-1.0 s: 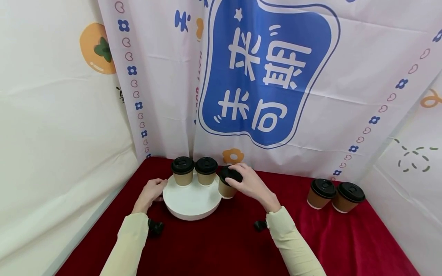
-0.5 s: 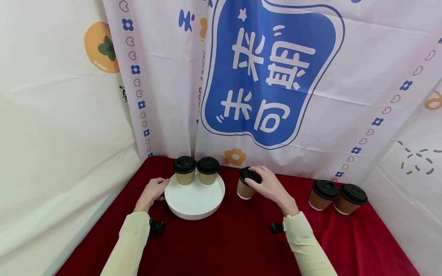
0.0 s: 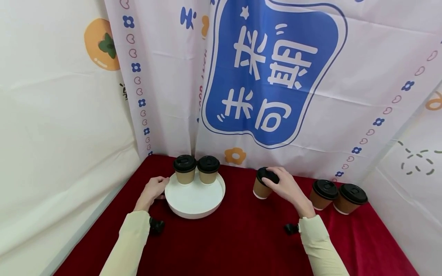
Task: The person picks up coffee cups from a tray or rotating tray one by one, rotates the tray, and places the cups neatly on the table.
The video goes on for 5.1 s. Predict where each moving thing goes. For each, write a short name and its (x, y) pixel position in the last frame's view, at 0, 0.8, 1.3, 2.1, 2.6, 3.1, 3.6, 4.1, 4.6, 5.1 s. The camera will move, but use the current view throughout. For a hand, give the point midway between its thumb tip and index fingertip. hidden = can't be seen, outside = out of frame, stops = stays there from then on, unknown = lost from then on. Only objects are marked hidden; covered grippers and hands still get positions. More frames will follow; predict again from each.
brown paper coffee cup with black lid: (264, 183) (290, 188) (296, 191) stops
right hand: (258, 174) (284, 178) (290, 181) (289, 182) (289, 182) (295, 176) (291, 168) (274, 167) (254, 172) (238, 178)

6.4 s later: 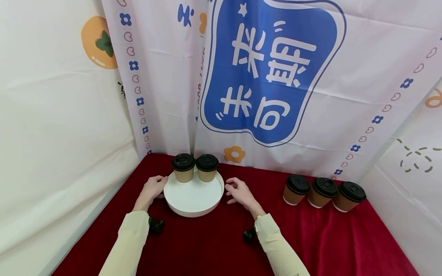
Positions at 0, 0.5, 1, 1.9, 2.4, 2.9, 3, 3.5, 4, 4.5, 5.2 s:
left hand: (162, 179) (163, 179) (162, 178) (170, 176) (183, 195) (183, 207) (183, 209) (180, 212) (177, 211) (174, 210) (189, 204)

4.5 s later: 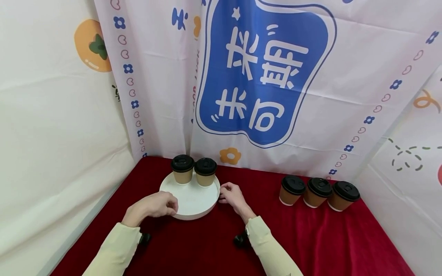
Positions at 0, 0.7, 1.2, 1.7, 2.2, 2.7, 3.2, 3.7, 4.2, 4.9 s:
tan paper coffee cup with black lid: (183, 169) (183, 169) (183, 169) (182, 169) (185, 168) (188, 168) (188, 168) (188, 168) (188, 167) (192, 167)
left hand: (170, 213) (185, 206) (190, 212) (188, 214) (183, 214) (177, 214) (185, 210) (196, 209) (197, 212) (190, 214)

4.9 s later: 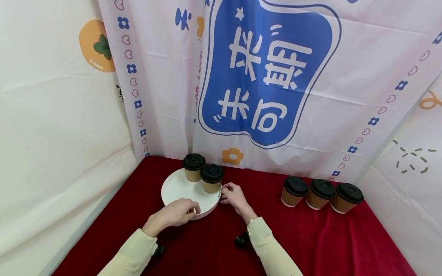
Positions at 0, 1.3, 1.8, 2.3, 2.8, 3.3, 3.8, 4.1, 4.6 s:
tan paper coffee cup with black lid: (211, 179) (212, 181) (212, 182) (212, 185) (211, 187) stops
tan paper coffee cup with black lid: (194, 167) (197, 168) (198, 167) (201, 168) (203, 168) stops
left hand: (192, 214) (200, 212) (198, 212) (192, 213) (186, 214) (182, 213) (185, 200) (183, 189) (177, 175)

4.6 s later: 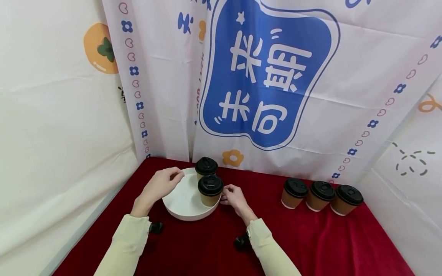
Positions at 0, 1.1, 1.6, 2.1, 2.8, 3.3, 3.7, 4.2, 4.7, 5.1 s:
left hand: (178, 176) (159, 171) (161, 178) stops
right hand: (216, 189) (216, 189) (216, 189) (216, 189) (217, 187) (218, 176) (214, 172) (202, 175) (197, 182) (198, 183)

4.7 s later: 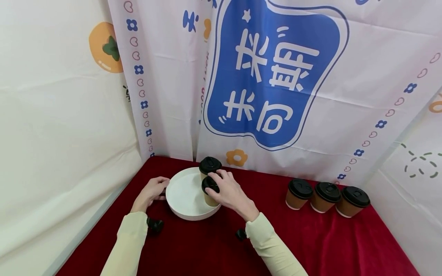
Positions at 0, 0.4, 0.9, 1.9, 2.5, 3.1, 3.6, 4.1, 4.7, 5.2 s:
tan paper coffee cup with black lid: (213, 191) (213, 191) (213, 191) (222, 185) (244, 188) (273, 196) (301, 206) (328, 211) (343, 217) (347, 220)
right hand: (201, 182) (202, 183) (202, 183) (216, 175) (239, 177) (269, 185) (298, 193) (326, 199) (342, 204) (343, 208)

